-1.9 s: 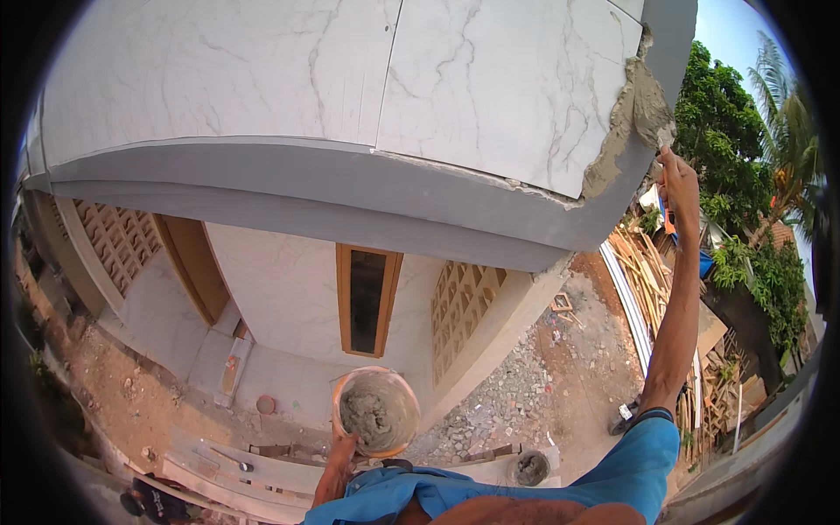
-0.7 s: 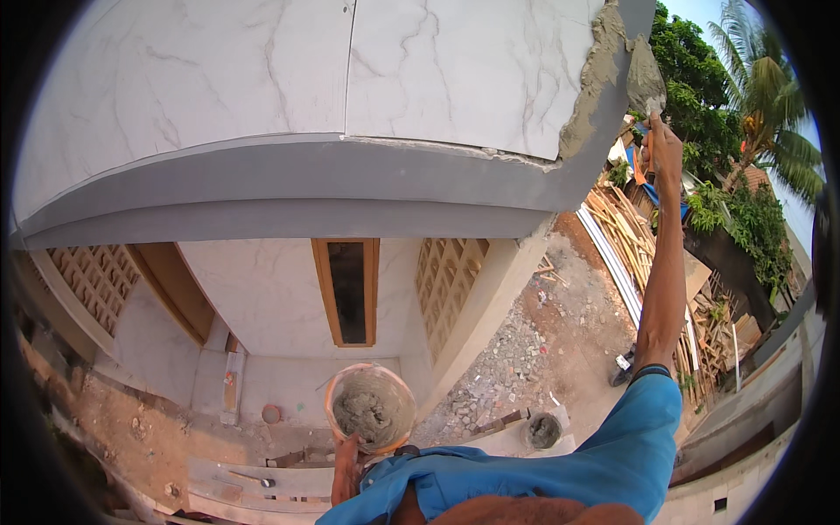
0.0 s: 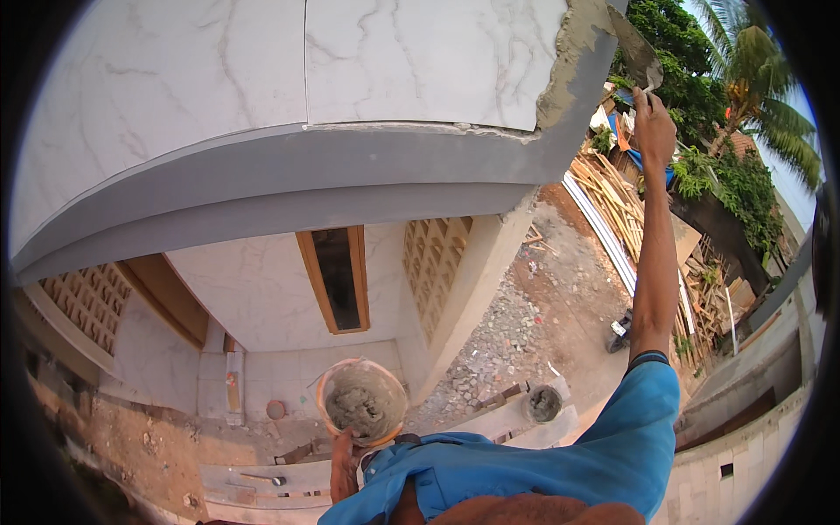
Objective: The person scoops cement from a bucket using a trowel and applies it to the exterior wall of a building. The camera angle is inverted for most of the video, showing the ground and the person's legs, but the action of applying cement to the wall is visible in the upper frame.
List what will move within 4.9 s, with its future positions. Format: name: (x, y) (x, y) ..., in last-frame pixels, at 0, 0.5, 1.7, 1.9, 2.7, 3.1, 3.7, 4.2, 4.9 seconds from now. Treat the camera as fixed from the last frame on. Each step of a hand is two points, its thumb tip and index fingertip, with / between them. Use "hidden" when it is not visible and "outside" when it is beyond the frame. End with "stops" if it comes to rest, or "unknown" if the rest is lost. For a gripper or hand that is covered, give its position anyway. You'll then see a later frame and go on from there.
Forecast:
orange cement bucket: (362, 402) (365, 401) (378, 408) (382, 405) (382, 374) (389, 366) (398, 368) (412, 366) (394, 380)
trowel with orange handle: (646, 71) (612, 30) (618, 21) (617, 19) (459, 363) (430, 379) (459, 355) (564, 182) (563, 167)
left hand: (354, 432)/(350, 422) (356, 432)/(348, 422) (373, 435)/(365, 428) (376, 430)/(367, 423) (370, 413)/(349, 390) (375, 403)/(346, 375) (387, 405)/(370, 387) (395, 399)/(389, 390) (383, 413)/(376, 405)
right hand: (637, 86)/(642, 98) (622, 40)/(610, 48) (636, 39)/(623, 41) (635, 32)/(623, 38) (491, 379)/(484, 365) (473, 367)/(458, 362) (473, 381)/(476, 374) (569, 217)/(553, 214) (571, 199)/(562, 205)

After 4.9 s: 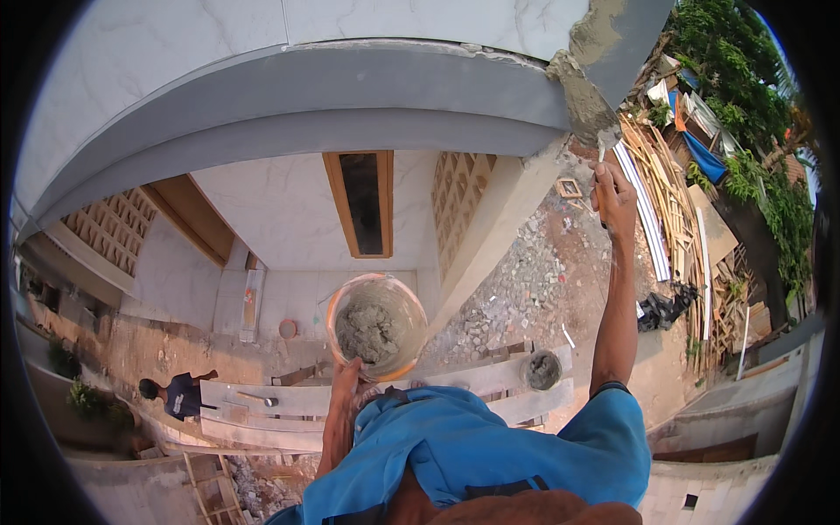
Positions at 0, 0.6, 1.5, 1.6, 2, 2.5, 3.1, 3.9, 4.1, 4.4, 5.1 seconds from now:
orange cement bucket: (377, 327) (377, 330) (375, 332) (374, 333) (372, 334) (370, 335) (373, 336) (361, 330) (368, 330) (373, 337) (380, 344)
trowel with orange handle: (597, 127) (597, 84) (651, 42) (658, 55) (659, 3) outside (555, 212) (460, 349) (459, 338) (404, 353) (415, 347)
left hand: (358, 360)/(356, 349) (357, 360)/(354, 351) (354, 360)/(356, 357) (354, 359)/(356, 357) (352, 364)/(351, 357) (352, 361)/(355, 362) (353, 363)/(352, 359) (354, 360)/(352, 353) (357, 361)/(348, 350) (361, 372)/(339, 348) (373, 382)/(348, 359)
right hand: (601, 168)/(590, 171) (607, 125)/(598, 131) (659, 68)/(640, 75) (665, 76)/(645, 81) (677, 33)/(669, 46) outside (583, 239)/(559, 247) (480, 380)/(480, 370) (489, 347)/(479, 335) (445, 344)/(432, 335) (433, 371)/(431, 360)

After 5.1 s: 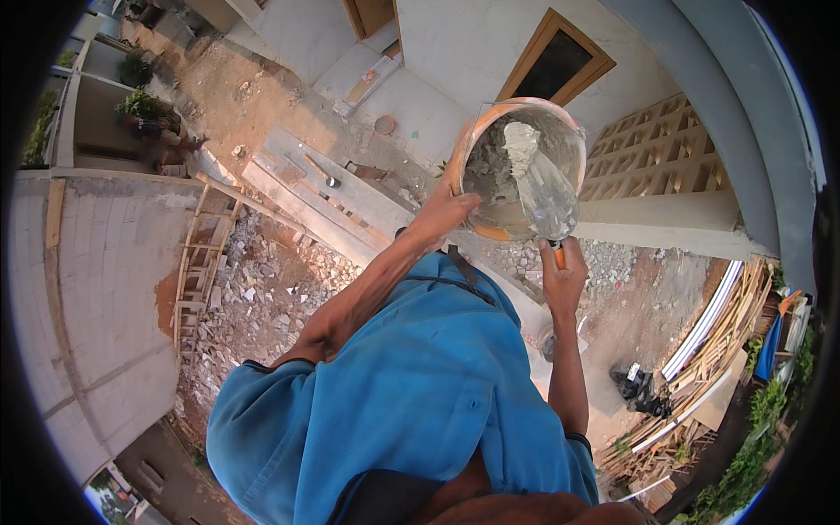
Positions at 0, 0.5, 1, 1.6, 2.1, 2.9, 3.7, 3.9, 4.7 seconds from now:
orange cement bucket: (520, 169) (532, 192) (531, 202) (531, 198) (518, 166) (540, 181) stops
trowel with orange handle: (549, 205) (725, 226) (772, 220) (778, 205) (559, 247) (517, 218) (783, 223) (778, 196) (781, 209)
left hand: (479, 200)/(469, 158) (491, 211)/(494, 200) (496, 224)/(494, 207) (493, 210)/(494, 203) (480, 181)/(477, 162) (501, 191)/(500, 138) (498, 185)/(502, 172) stops
right hand: (544, 244)/(551, 232) (693, 248)/(692, 235) (765, 254)/(744, 227) (769, 240)/(755, 210) (557, 284)/(567, 276) (551, 252)/(553, 236) (768, 247)/(754, 210) (771, 220)/(748, 189) (783, 238)/(754, 226)

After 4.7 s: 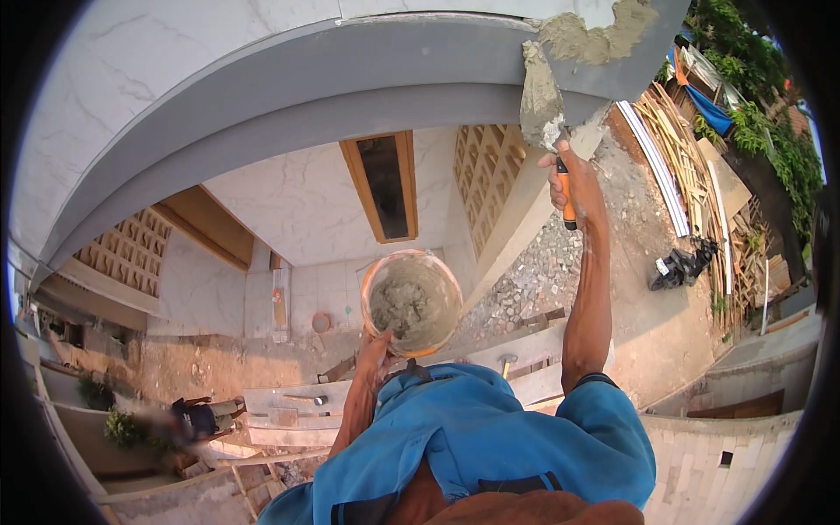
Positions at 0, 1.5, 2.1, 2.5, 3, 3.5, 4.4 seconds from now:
trowel with orange handle: (546, 121) (456, 293) (411, 329) (425, 302) (471, 128) (474, 139) (463, 137)
left hand: (390, 331)/(387, 321) (389, 335)/(376, 314) (392, 340)/(365, 306) (388, 333)/(372, 310) (385, 327)/(375, 307) (383, 333)/(373, 313) (377, 333)/(373, 319)
right hand: (567, 136)/(545, 161) (483, 317)/(484, 305) (453, 326)/(437, 315) (452, 326)/(449, 316) (474, 176)/(456, 168) (500, 169)/(469, 177) (484, 164)/(460, 175)

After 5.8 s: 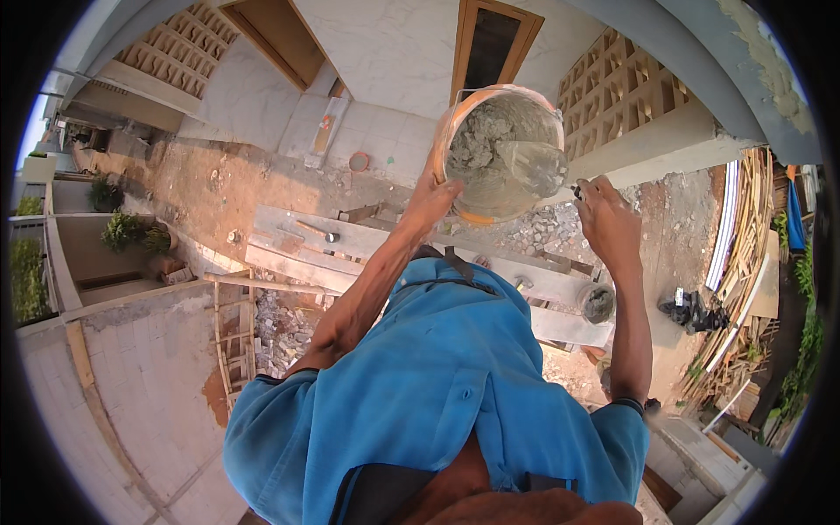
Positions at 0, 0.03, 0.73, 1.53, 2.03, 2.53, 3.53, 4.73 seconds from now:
orange cement bucket: (501, 152) (501, 151) (512, 144) (476, 153) (474, 158) (482, 161) (488, 180) (480, 184)
trowel with orange handle: (541, 169) (536, 171) (518, 167) outside outside (717, 26) (773, 107) (676, 14)
left hand: (461, 183)/(451, 148) (461, 182)/(450, 144) (477, 175)/(462, 133) (443, 180)/(439, 164) (441, 181)/(440, 166) (445, 184)/(446, 174) (452, 202)/(456, 197) (446, 202)/(447, 202)
right hand: (587, 204)/(587, 188) (583, 201)/(584, 188) (541, 208)/(549, 191) (658, 34)/(621, 42) (646, 26)/(617, 42) (703, 48)/(693, 61) (774, 139)/(750, 118) (679, 51)/(652, 63)

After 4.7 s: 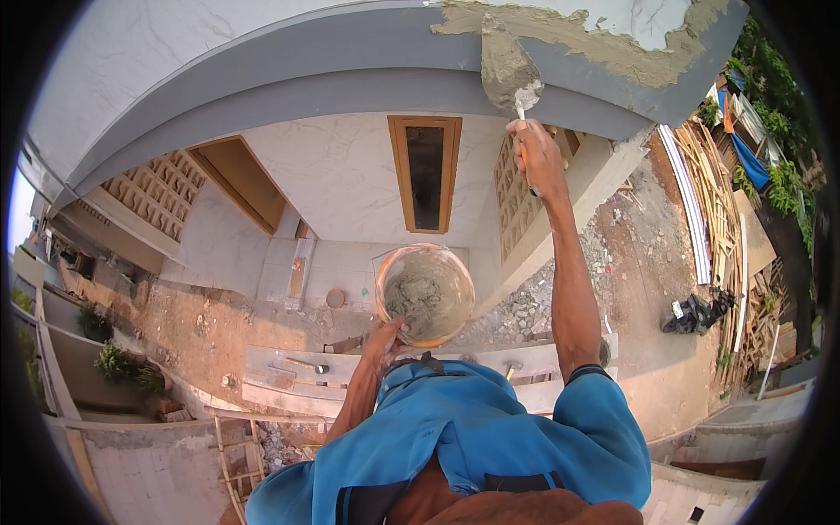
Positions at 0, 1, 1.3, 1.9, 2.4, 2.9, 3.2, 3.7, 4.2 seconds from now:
orange cement bucket: (425, 294) (444, 282) (462, 272) (446, 244) (456, 249) (473, 258) (475, 262) (471, 279) (468, 276)
trowel with orange handle: (514, 87) (666, 164) (546, 255) (572, 319) (494, 303) (464, 288) (526, 256) (642, 119) (622, 134)
left hand: (401, 317)/(402, 317) (415, 302)/(417, 303) (435, 294)/(432, 287) (417, 273)/(417, 269) (424, 279)/(420, 257) (443, 295)/(431, 259) (444, 294)/(439, 272) (446, 309)/(441, 293) (445, 306)/(443, 299)
right hand: (524, 120)/(513, 140) (662, 190)/(642, 186) (571, 282)/(551, 291) (574, 341)/(573, 347) (538, 318)/(530, 302) (509, 302)/(506, 288) (534, 300)/(539, 283) (646, 157)/(628, 154) (631, 164)/(620, 178)

